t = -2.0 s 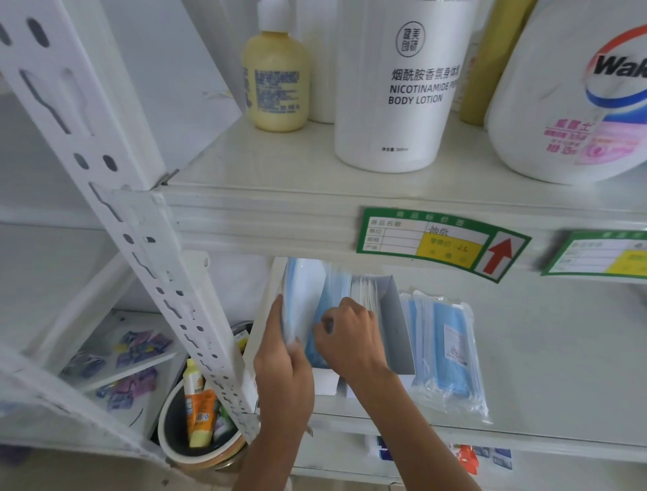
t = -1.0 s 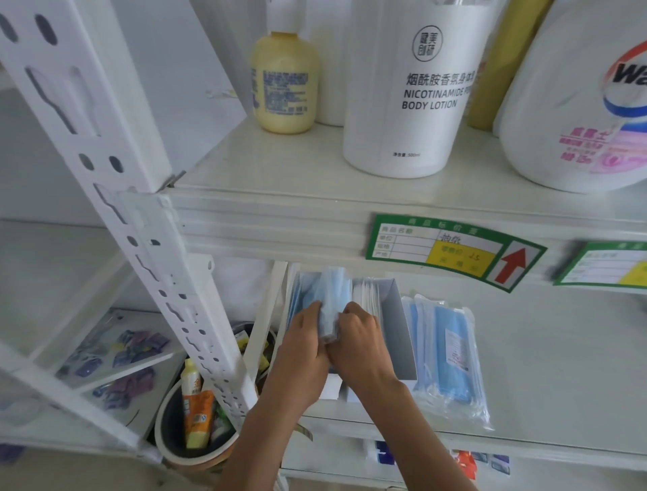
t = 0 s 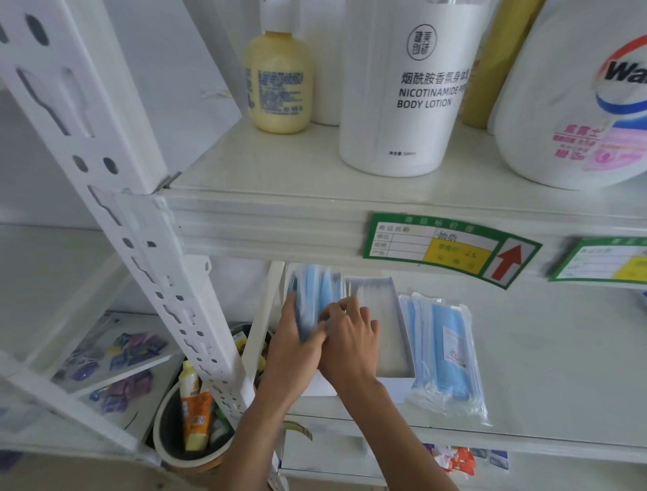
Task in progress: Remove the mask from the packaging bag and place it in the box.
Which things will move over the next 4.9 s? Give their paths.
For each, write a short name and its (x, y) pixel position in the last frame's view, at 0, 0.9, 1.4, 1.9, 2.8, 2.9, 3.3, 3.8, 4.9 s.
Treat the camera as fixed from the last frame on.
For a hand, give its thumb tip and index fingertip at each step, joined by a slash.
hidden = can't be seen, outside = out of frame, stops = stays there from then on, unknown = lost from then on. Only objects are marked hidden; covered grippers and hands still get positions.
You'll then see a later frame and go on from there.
stack of blue masks: (314, 299) (316, 306) (317, 303) (314, 299) (315, 304) (315, 304) (314, 306) (311, 316) (308, 315)
left hand: (321, 319)/(302, 287) (298, 331)/(297, 307) (310, 329)/(304, 317) (310, 332)/(307, 315) (310, 344)/(314, 308) (314, 344)/(312, 313) (308, 349)/(313, 313) (282, 343)/(288, 311) (312, 353)/(307, 314)
right hand: (317, 330)/(321, 319) (314, 347)/(320, 320) (318, 346)/(321, 324) (313, 350)/(307, 318) (321, 345)/(319, 318) (325, 345)/(322, 327) (324, 345)/(318, 321) (331, 346)/(326, 323) (326, 341)/(327, 320)

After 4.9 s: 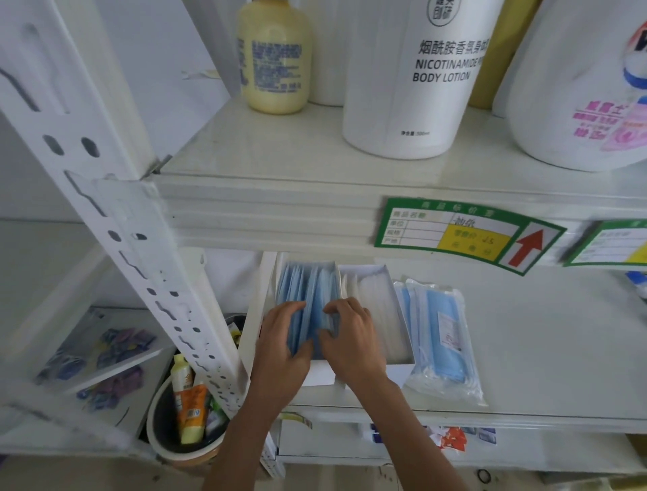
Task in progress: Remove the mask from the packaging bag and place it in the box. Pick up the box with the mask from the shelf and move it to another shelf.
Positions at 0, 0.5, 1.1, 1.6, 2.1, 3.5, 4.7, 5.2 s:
white box for blue masks: (306, 324) (306, 324) (306, 324) (306, 324) (306, 324) (312, 337) outside outside
box of white masks: (376, 323) (376, 323) (376, 323) (376, 323) (376, 323) (384, 335) outside hidden
stack of blue masks: (307, 306) (318, 305) (318, 305) (318, 305) (318, 305) (315, 330) outside hidden
left hand: (310, 343)/(304, 305) (339, 339)/(348, 315) (389, 348)/(392, 334) (393, 346)/(397, 325) (387, 346)/(392, 331) (319, 375)/(293, 339) outside outside
right hand: (324, 331)/(324, 310) (394, 335)/(403, 313) (394, 343)/(394, 317) (399, 340)/(390, 324) (395, 338)/(398, 310) (388, 357)/(399, 336) outside outside

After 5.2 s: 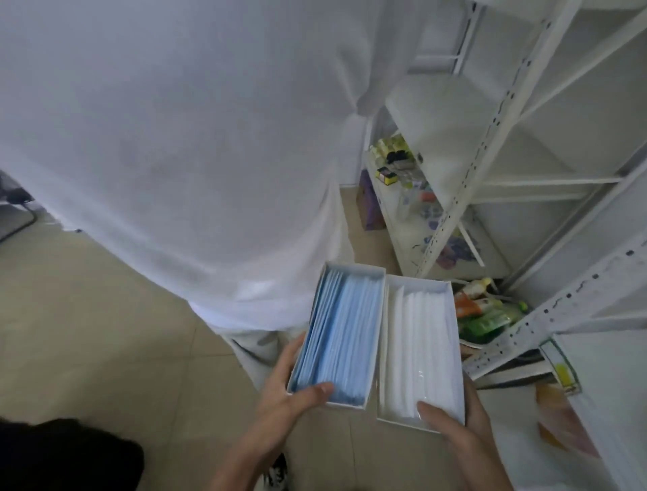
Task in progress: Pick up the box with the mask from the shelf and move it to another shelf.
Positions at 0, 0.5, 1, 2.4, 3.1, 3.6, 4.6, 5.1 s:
white box for blue masks: (340, 335) (184, 398) outside outside outside outside outside outside
box of white masks: (421, 352) (281, 397) (89, 370) (56, 195) (4, 124) (0, 91) outside outside
stack of blue masks: (340, 335) (186, 396) outside outside outside outside outside outside
left hand: (336, 391)/(312, 334) (184, 466)/(165, 406) outside outside outside outside outside outside
right hand: (416, 416)/(438, 357) (276, 473)/(298, 398) (91, 429)/(124, 359) (51, 209)/(79, 194) (0, 128)/(27, 127) (4, 98)/(11, 91) outside outside

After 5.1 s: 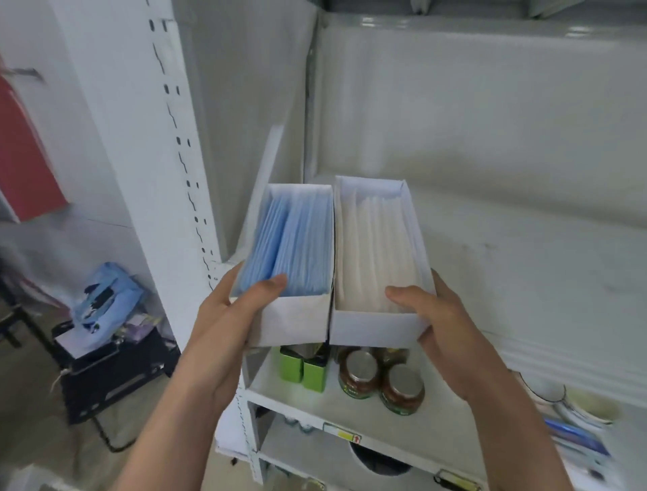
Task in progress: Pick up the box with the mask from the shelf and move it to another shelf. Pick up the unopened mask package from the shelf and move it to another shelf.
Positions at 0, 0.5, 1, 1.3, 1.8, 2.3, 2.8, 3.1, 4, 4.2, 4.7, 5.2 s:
white box for blue masks: (289, 265) (280, 197) (287, 203) (279, 198) (268, 190) hidden hidden hidden hidden hidden hidden hidden
box of white masks: (378, 261) (347, 210) (337, 215) (326, 214) (329, 218) hidden hidden hidden hidden hidden hidden hidden
stack of blue masks: (291, 246) (283, 180) (293, 188) (283, 185) (272, 175) hidden hidden hidden hidden hidden hidden hidden
left hand: (282, 282)/(273, 262) (268, 198)/(268, 192) (273, 203)/(272, 196) (265, 193)/(256, 181) (271, 190)/(259, 157) outside unknown
right hand: (389, 293)/(392, 260) (348, 228)/(358, 222) (358, 223)/(347, 238) (352, 212)/(361, 221) (357, 249)/(381, 235) outside unknown

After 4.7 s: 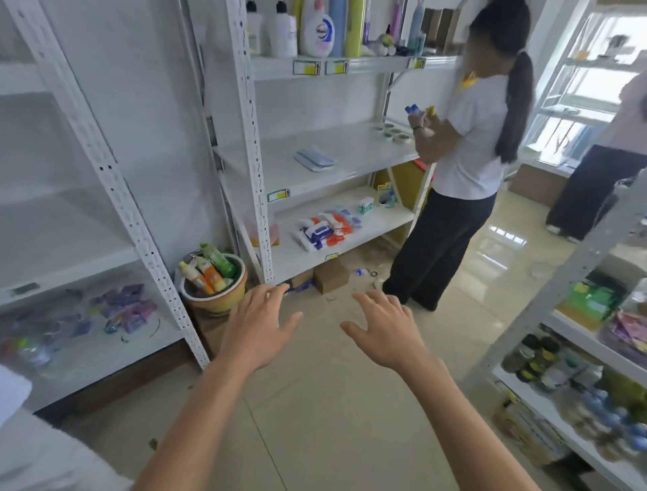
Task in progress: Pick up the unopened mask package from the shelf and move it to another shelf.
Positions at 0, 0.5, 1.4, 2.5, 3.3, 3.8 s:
sealed pack of blue masks: (317, 158) (317, 158) (317, 158) (326, 158) (380, 146) (445, 181)
sealed pack of blue masks: (305, 162) (305, 162) (305, 162) (308, 158) (350, 138) (411, 169)
left hand: (298, 308)/(285, 281) (331, 212)/(320, 198) (318, 155)/(311, 147) (317, 160)/(315, 164) (350, 136)/(347, 136) (403, 162)/(412, 168)
right hand: (343, 319)/(354, 292) (366, 226)/(373, 208) (333, 154)/(339, 149) (326, 159)/(332, 161) (374, 142)/(383, 148) (439, 181)/(450, 188)

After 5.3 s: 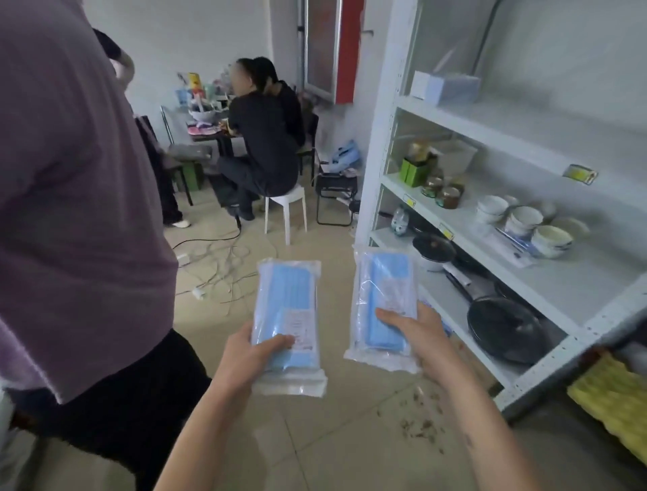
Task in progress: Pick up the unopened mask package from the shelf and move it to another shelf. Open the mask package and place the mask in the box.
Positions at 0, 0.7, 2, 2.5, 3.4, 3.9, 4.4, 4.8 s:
sealed pack of blue masks: (386, 308) (376, 199) (370, 127) (391, 117) (443, 82) (442, 74) (441, 67) hidden
sealed pack of blue masks: (288, 324) (315, 199) (331, 130) (360, 118) (398, 77) (440, 82) (463, 97) (454, 87)
left hand: (293, 342)/(284, 332) (317, 214)/(310, 211) (331, 142)/(329, 140) (360, 127)/(358, 128) (394, 86)/(400, 88) (438, 91)/(443, 90) (437, 70)/(446, 71) (437, 75)/(441, 72)
right hand: (378, 309)/(385, 300) (372, 205)/(378, 203) (368, 134)/(373, 133) (389, 122)/(396, 122) (447, 90)/(453, 94) (480, 78)/(472, 101) (469, 90)/(471, 101) (454, 82)/(477, 83)

